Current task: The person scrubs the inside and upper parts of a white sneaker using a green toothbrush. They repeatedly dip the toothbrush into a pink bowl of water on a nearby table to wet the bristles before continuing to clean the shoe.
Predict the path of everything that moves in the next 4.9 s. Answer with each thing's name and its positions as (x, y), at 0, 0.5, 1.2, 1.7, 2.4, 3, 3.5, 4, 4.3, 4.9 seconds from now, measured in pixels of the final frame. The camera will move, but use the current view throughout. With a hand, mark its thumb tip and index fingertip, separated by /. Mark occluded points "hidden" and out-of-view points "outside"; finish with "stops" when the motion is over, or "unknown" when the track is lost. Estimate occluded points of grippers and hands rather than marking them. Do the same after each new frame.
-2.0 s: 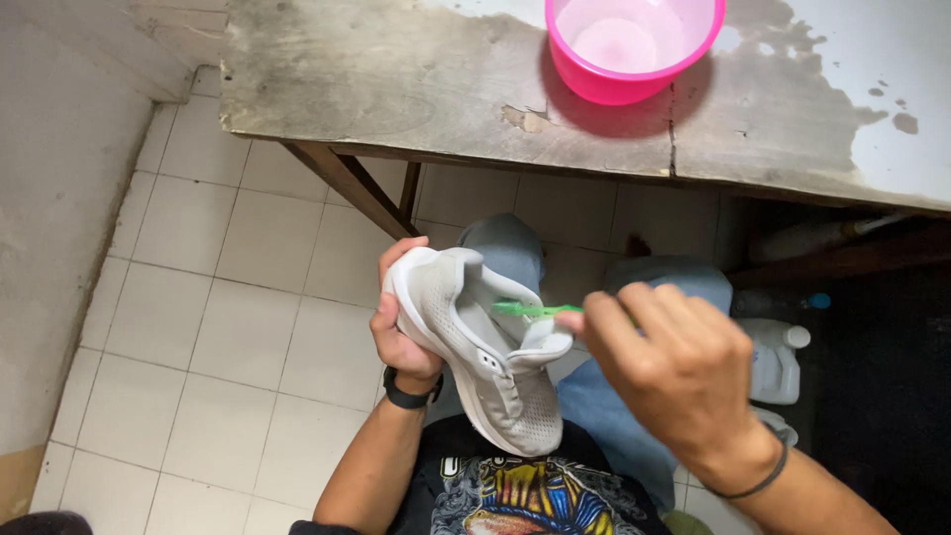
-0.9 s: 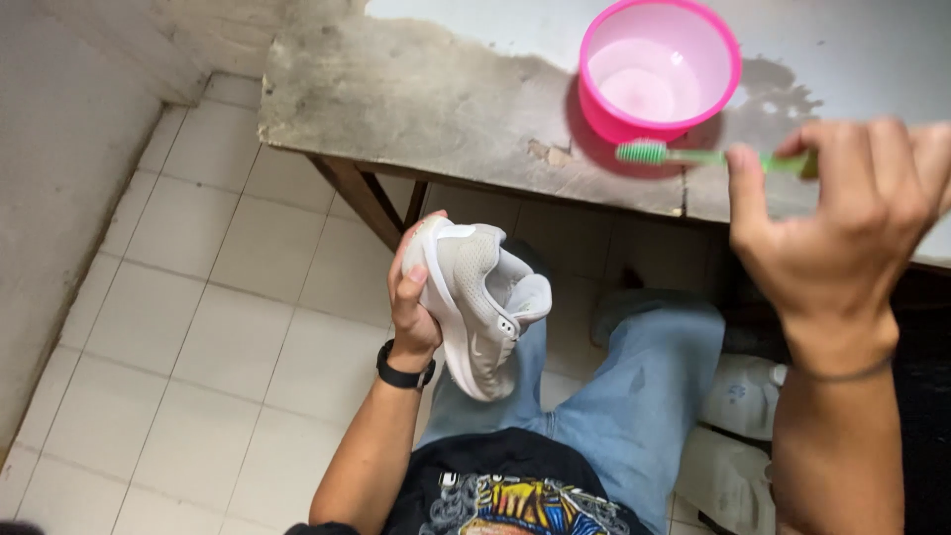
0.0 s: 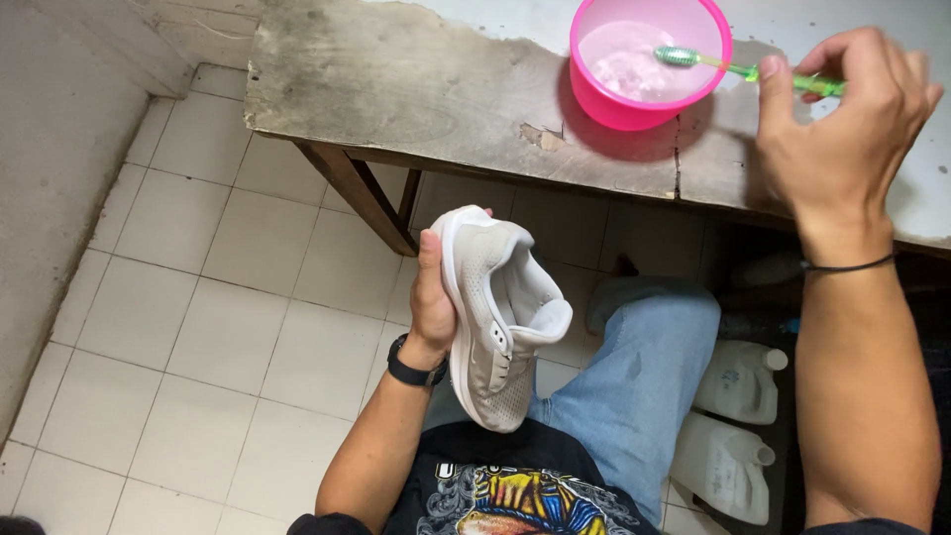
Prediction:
white sneaker: (490, 320) (501, 344) (498, 347) (501, 347) (492, 340) (484, 345) (483, 344) (500, 350) (491, 338) (499, 344)
green toothbrush: (743, 70) (599, 291) (591, 325) (587, 319) (596, 328) (603, 323) (611, 325) (584, 299) (561, 313) (528, 310)
left hand: (422, 233)/(487, 216) (476, 244)/(526, 259) (471, 246)/(519, 254) (461, 249)/(515, 261) (442, 254)/(492, 245) (432, 259)/(497, 255) (430, 254)/(493, 252) (458, 254)/(526, 265) (423, 259)/(477, 245) (428, 273)/(482, 253)
right hand: (775, 64)/(814, 79) (600, 283)/(652, 275) (580, 318)/(629, 313) (572, 312)/(617, 317) (585, 323)/(636, 320) (599, 316)/(654, 318) (605, 319)/(659, 323) (572, 293)/(625, 305) (594, 338)/(587, 331) (545, 340)/(550, 343)

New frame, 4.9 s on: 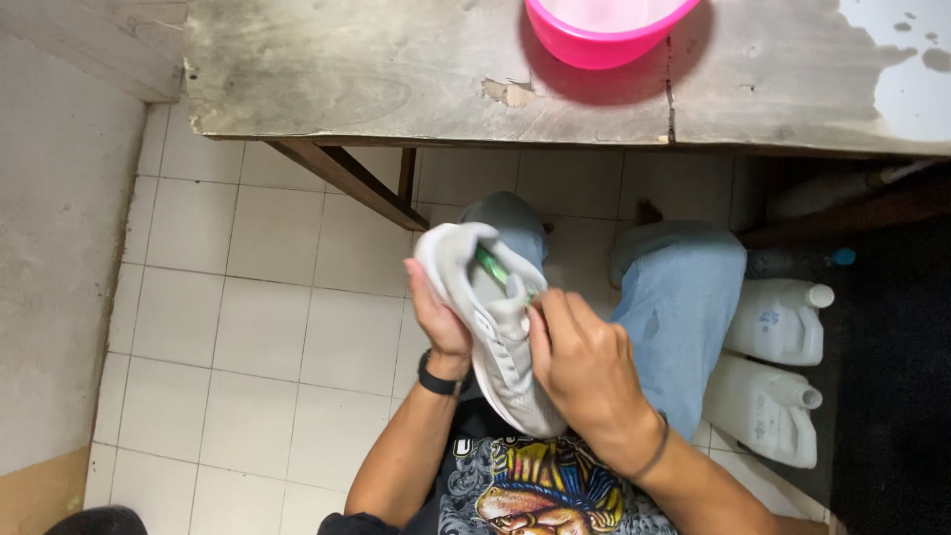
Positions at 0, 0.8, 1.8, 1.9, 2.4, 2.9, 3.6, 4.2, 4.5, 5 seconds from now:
white sneaker: (490, 327) (482, 324) (487, 326) (488, 327) (484, 328) (479, 324) (478, 327) (431, 319) (418, 323) (448, 325)
green toothbrush: (514, 290) (524, 303) (525, 302) (525, 301) (520, 299) (521, 301) (522, 292) (549, 337) (592, 304) (567, 282)
left hand: (405, 262)/(460, 232) (386, 274)/(442, 232) (392, 264)/(451, 229) (397, 261)/(453, 231) (398, 254)/(452, 227) (391, 253)/(445, 226) (390, 261)/(450, 230) (321, 273)/(390, 229) (326, 272)/(409, 229) (383, 256)/(458, 236)
right hand: (536, 320)/(540, 323) (535, 318)/(557, 331) (534, 322)/(560, 337) (532, 317)/(552, 338) (535, 318)/(552, 334) (535, 319)/(557, 336) (533, 304)/(552, 329) (567, 348)/(574, 338) (629, 303)/(610, 297) (563, 283)/(602, 271)

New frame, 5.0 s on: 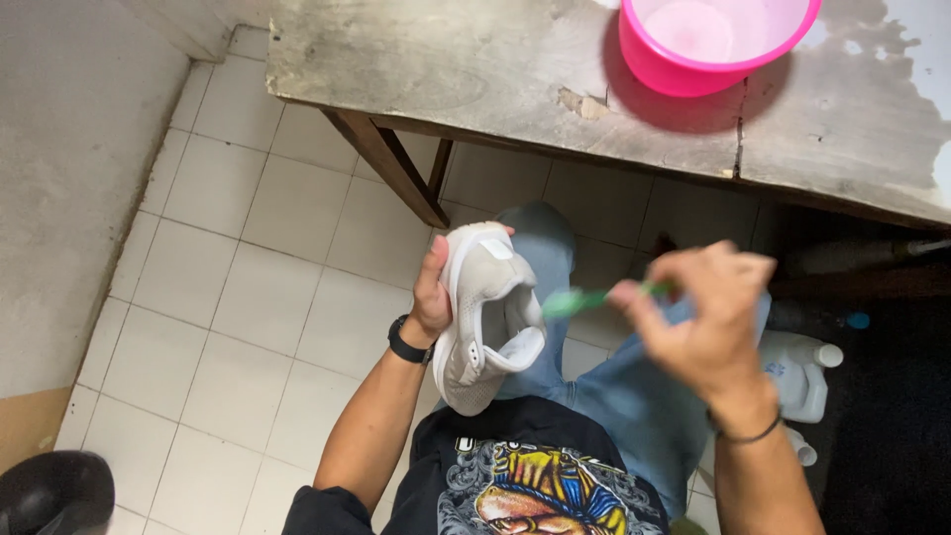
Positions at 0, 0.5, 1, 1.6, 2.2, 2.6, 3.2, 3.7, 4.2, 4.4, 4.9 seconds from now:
white sneaker: (484, 317) (499, 290) (520, 281) (500, 300) stops
green toothbrush: (612, 294) (729, 174) outside (848, 40) (590, 293) (587, 306) (590, 315) (583, 323) (583, 304) (574, 316) (584, 299)
left hand: (436, 239)/(507, 233) (435, 196)/(521, 193) (457, 178)/(551, 200) (483, 197)/(551, 218) (504, 214)/(547, 237) (509, 213)/(549, 239) (506, 213)/(546, 240) (504, 211)/(545, 238) (495, 214)/(536, 238) stops
right hand: (609, 294)/(648, 289) (751, 169)/(804, 170) outside (889, 24)/(919, 43) (589, 285)/(620, 285) (586, 299)/(623, 293) (594, 309)/(630, 301) (584, 317)/(619, 309) (586, 304)/(623, 302) (578, 315)/(612, 311) (589, 299)/(624, 300)

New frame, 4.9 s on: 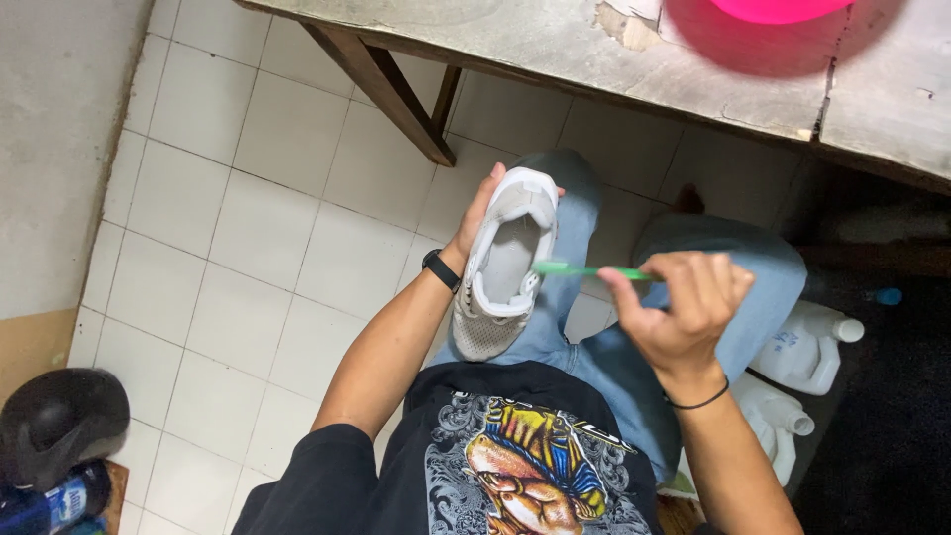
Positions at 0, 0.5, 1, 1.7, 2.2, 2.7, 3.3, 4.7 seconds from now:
white sneaker: (504, 266) (507, 267) (520, 271) (524, 271) (525, 271) (523, 273) (517, 272) (511, 270)
green toothbrush: (597, 272) (609, 270) (635, 279) (645, 276) (631, 282) (626, 267) (639, 245) (588, 242)
left hand: (501, 162)/(545, 196) (510, 161)/(556, 197) (525, 172)/(544, 214) (535, 166)/(576, 196) (539, 168)/(580, 196) (533, 170)/(576, 192) (521, 164)/(572, 192) (514, 167)/(555, 212)
right hand: (603, 273)/(644, 277) (615, 270)/(657, 274) (632, 271)/(691, 279) (652, 271)/(698, 272) (637, 278)/(680, 276) (624, 261)/(670, 257) (640, 240)/(688, 245) (588, 234)/(632, 225)

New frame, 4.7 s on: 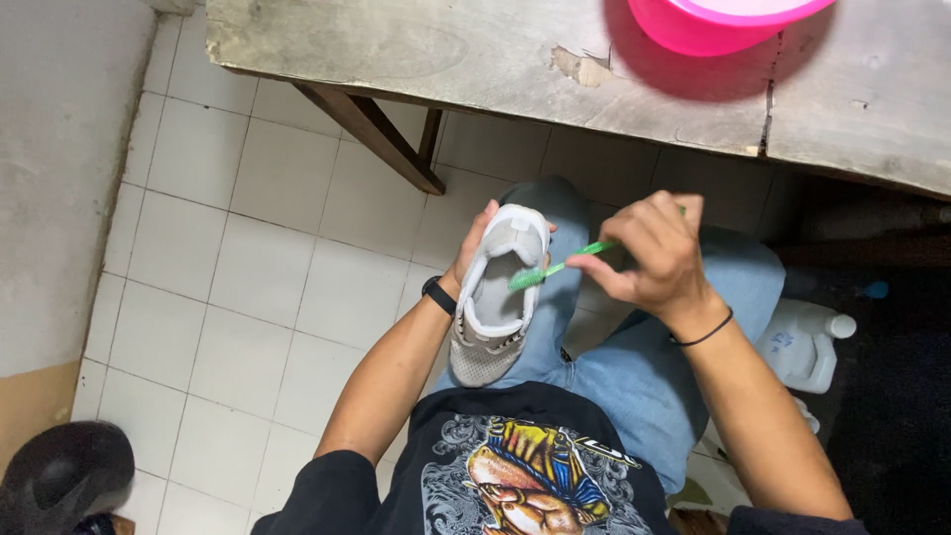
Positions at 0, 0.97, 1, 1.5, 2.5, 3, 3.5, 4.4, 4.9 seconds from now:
green toothbrush: (568, 263) (589, 223) (589, 223) (583, 222) (578, 260) (599, 265) (585, 296) (579, 300) (565, 309)
right hand: (567, 256)/(608, 245) (589, 221)/(617, 220) (593, 215)/(623, 216) (586, 214)/(615, 213) (579, 256)/(612, 247) (602, 260)/(643, 262) (585, 292)/(626, 289) (576, 300)/(616, 303) (564, 309)/(602, 309)

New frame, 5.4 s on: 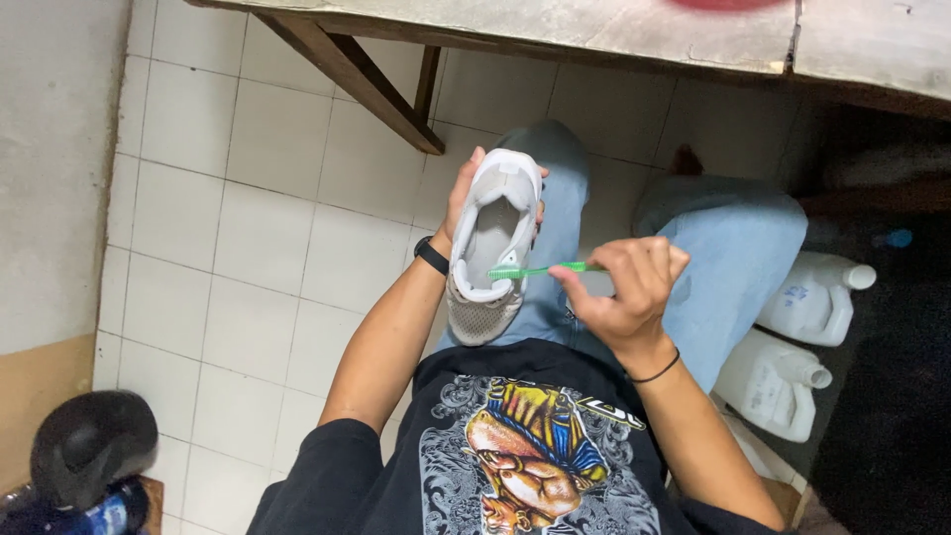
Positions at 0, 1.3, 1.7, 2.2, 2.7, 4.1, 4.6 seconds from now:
white sneaker: (493, 248) (519, 255) (525, 254) (537, 257) (542, 258) (534, 255) (529, 252)
green toothbrush: (553, 269) (639, 243) (613, 254) (613, 245) (600, 241) (584, 253) (563, 207)
left hand: (471, 146)/(532, 196) (520, 156)/(538, 199) (521, 149)/(539, 200) (514, 159)/(544, 168) (498, 171)/(532, 186) (468, 171)/(515, 169) (477, 164)/(512, 152)
right hand: (548, 269)/(593, 267) (631, 235)/(697, 232) (609, 254)/(646, 249) (628, 246)/(632, 244) (613, 271)/(599, 271) (612, 310)/(596, 284) (576, 245)/(566, 230)

